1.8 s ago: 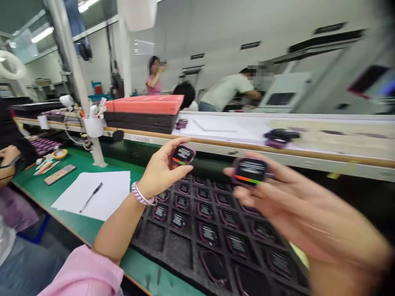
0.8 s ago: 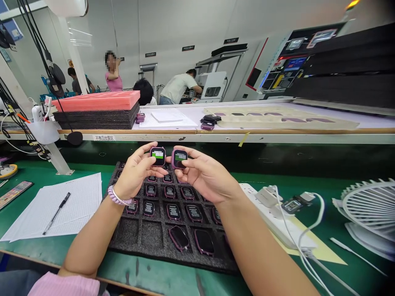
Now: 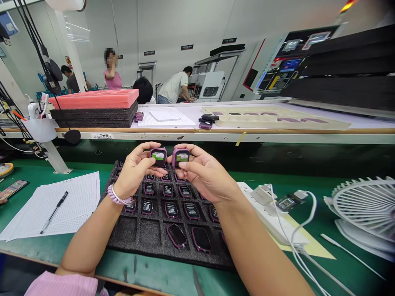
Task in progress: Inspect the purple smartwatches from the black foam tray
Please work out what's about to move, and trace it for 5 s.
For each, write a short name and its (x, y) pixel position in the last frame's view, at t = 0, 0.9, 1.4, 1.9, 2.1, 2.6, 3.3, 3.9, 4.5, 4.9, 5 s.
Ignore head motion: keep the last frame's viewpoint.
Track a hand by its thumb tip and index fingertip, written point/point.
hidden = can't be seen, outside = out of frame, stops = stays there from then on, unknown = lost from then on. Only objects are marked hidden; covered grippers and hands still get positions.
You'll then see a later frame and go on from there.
purple smartwatch: (158, 157) (160, 159) (159, 153) (163, 83) (160, 81) (159, 83) (155, 101) (159, 111) (140, 109) (108, 150) (103, 156)
purple smartwatch: (181, 158) (183, 158) (181, 153) (198, 75) (197, 72) (201, 71) (189, 97) (189, 109) (224, 109) (216, 153) (215, 158)
left hand: (159, 159)/(158, 146) (161, 164)/(161, 147) (161, 158)/(160, 140) (173, 105)/(165, 71) (171, 104)/(163, 69) (173, 103)/(162, 71) (169, 116)/(159, 91) (169, 118)/(159, 100) (142, 122)/(140, 96) unknown
right hand: (177, 164)/(175, 149) (178, 165)/(176, 148) (185, 143)/(176, 139) (191, 93)/(186, 67) (192, 98)/(185, 66) (189, 98)/(184, 67) (185, 118)/(179, 87) (183, 118)/(178, 97) (225, 106)/(201, 97) unknown

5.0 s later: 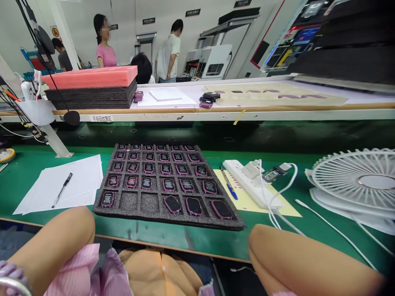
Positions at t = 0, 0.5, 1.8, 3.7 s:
purple smartwatch: (115, 122) (90, 156) hidden (130, 203)
purple smartwatch: (209, 123) (207, 154) (151, 204) (151, 204)
purple smartwatch: (172, 204) (172, 204) (172, 204) (147, 139)
purple smartwatch: (193, 206) (193, 206) (193, 206) (163, 139)

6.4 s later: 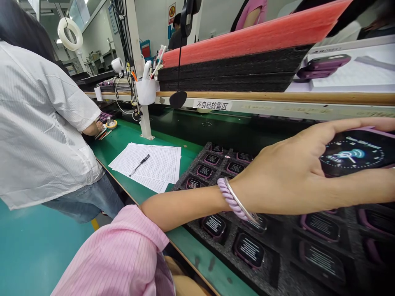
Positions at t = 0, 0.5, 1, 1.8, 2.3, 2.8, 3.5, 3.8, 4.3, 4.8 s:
purple smartwatch: (357, 153) (347, 149) (344, 157) outside outside outside outside outside outside outside
left hand: outside outside/(378, 134) (362, 141)/(366, 128) outside outside outside outside outside outside outside

